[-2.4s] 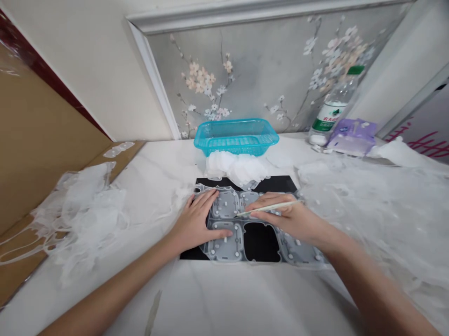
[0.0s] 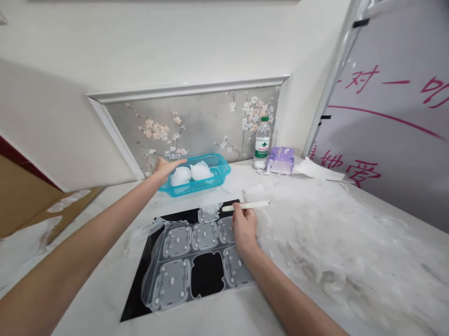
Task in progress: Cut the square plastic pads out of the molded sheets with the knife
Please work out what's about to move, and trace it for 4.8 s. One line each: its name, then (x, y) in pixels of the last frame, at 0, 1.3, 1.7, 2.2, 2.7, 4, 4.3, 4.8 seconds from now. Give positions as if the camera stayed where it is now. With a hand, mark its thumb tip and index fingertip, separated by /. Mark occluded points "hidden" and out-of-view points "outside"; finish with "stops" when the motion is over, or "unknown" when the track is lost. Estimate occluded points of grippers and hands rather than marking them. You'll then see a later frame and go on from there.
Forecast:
white craft knife: (246, 206) (279, 198) (273, 198) (228, 214) (208, 242) (212, 238) (212, 239) (225, 225)
small bunch of white plastic pads: (208, 214) (233, 189) (194, 156) hidden hidden hidden hidden hidden
translucent square plastic pad: (177, 241) (177, 241) (177, 241) (185, 235) (183, 237) hidden hidden (182, 236)
right hand: (238, 201)/(238, 210) (267, 192)/(264, 195) (262, 193)/(260, 197) (207, 215)/(212, 213) (189, 249)/(189, 249) (192, 247)/(196, 248) (194, 246)/(196, 249) (204, 225)/(206, 225)

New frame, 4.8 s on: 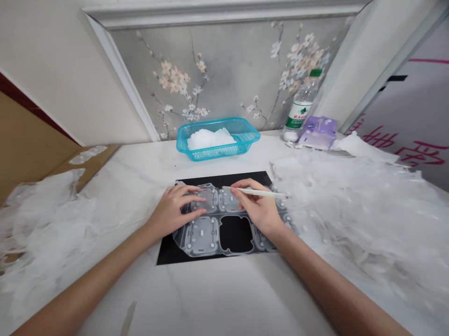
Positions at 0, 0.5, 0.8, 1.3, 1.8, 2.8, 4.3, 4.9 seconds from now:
white craft knife: (257, 192) (234, 225) (231, 224) (222, 242) (220, 247) (218, 233) (216, 241) (216, 241)
translucent molded sheet of square pads: (232, 217) (235, 218) (237, 213) (238, 216) (239, 213) (235, 214) (243, 208) (243, 209)
translucent square plastic pad: (204, 199) (205, 195) (204, 193) (204, 194) (192, 180) (185, 181) (202, 204) (207, 221)
translucent square plastic pad: (230, 199) (232, 194) (232, 193) (230, 197) (221, 194) (215, 197) hidden hidden
left hand: (205, 210)/(206, 202) (206, 207)/(208, 209) (208, 196)/(205, 200) (201, 202)/(201, 204) (184, 174)/(184, 175) (193, 172)/(189, 176) (172, 168)/(203, 188) (172, 176)/(207, 195)
right hand: (233, 189)/(233, 191) (218, 212)/(214, 211) (217, 219)/(216, 219) (213, 230)/(206, 216) (212, 242)/(206, 224) (212, 232)/(209, 212) (214, 229)/(207, 210) unknown

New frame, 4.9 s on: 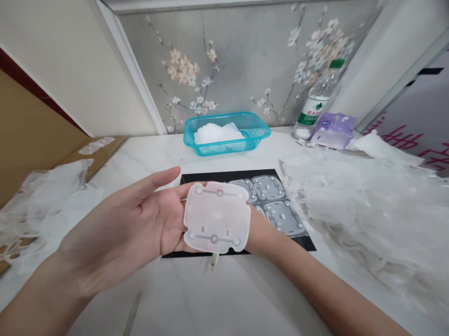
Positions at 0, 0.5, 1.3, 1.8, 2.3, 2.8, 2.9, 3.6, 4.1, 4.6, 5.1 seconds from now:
white craft knife: (221, 237) (221, 236) (222, 229) (223, 224) (247, 201) (257, 197) (261, 197) (267, 206) (259, 218) (256, 231) (251, 230)
translucent molded sheet of square pads: (250, 206) (249, 206) (238, 205) (239, 203) (231, 208) (232, 213) (233, 213) (237, 217) stops
translucent square plastic pad: (217, 217) (212, 199) (176, 121) hidden hidden hidden hidden hidden hidden hidden hidden
left hand: (181, 169)/(216, 191) (185, 161)/(217, 178) (183, 137)/(191, 125) (199, 159)/(197, 150) (186, 199)/(185, 189) (214, 205)/(206, 202) (212, 203)/(210, 196) (221, 206)/(222, 194) (218, 208)/(223, 195) (217, 209)/(224, 197) (218, 211)/(227, 199)

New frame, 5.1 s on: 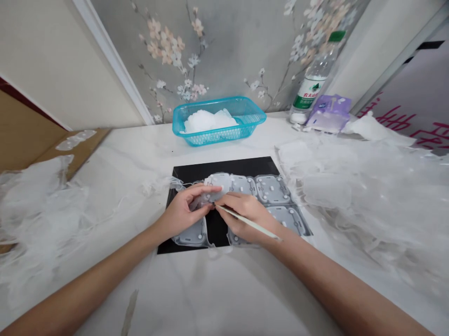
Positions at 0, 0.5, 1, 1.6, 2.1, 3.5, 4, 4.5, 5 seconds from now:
white craft knife: (247, 221) (255, 222) (257, 220) (276, 194) (262, 209) (260, 218) (268, 207) (269, 213) (253, 230)
translucent square plastic pad: (219, 184) (219, 185) (219, 185) (217, 184) (216, 185) (225, 187) (224, 187) (224, 191) (226, 192)
left hand: (212, 204)/(221, 190) (213, 204)/(220, 188) (213, 205)/(221, 189) (214, 203)/(218, 185) (215, 204)/(222, 185) (218, 212)/(228, 192) (217, 214)/(226, 191) (216, 217)/(228, 193) (218, 220)/(231, 194)
right hand: (220, 205)/(218, 213) (225, 207)/(225, 215) (230, 208)/(236, 217) (233, 202)/(238, 210) (223, 206)/(226, 215) (226, 208)/(228, 219) (228, 207)/(233, 218) (227, 210)/(231, 221) (225, 213)/(227, 224)

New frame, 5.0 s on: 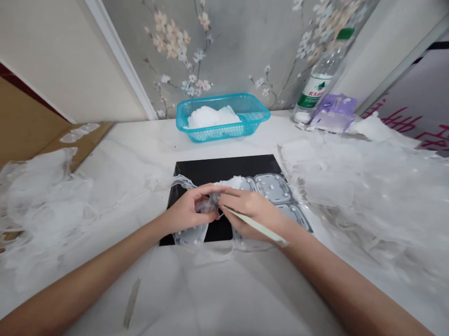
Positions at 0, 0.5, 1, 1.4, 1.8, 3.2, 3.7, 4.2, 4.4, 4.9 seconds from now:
white craft knife: (254, 224) (268, 205) (244, 223) (275, 214) (266, 209) (249, 217) (276, 223) (259, 218) (262, 219) (269, 229)

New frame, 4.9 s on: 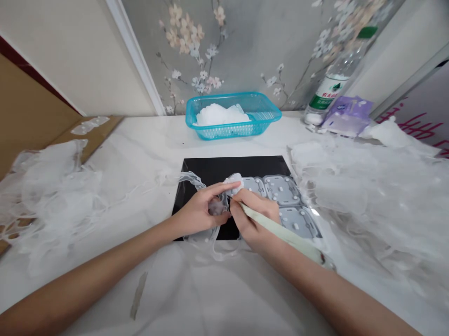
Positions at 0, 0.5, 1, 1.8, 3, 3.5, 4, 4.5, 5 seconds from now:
white craft knife: (279, 231) (257, 220) (298, 240) (250, 217) (262, 211) (246, 220) (255, 212) (272, 206) (314, 184)
translucent square plastic pad: (234, 183) (235, 182) (231, 183) (230, 182) (243, 184) (228, 187) (240, 190) (243, 192) (268, 176)
left hand: (231, 214)/(241, 185) (227, 217)/(243, 188) (232, 200)/(236, 180) (226, 193)/(222, 162) (207, 196)/(220, 197) (220, 193)/(213, 207) (212, 194)/(197, 208) (224, 188)/(219, 198) (206, 190)/(188, 197)
right hand: (235, 203)/(238, 215) (233, 204)/(236, 215) (250, 196)/(248, 192) (235, 192)/(231, 190) (253, 177)/(251, 176) (232, 194)/(230, 196) (251, 179)/(251, 183) (245, 178)/(256, 187) (280, 166)/(296, 176)

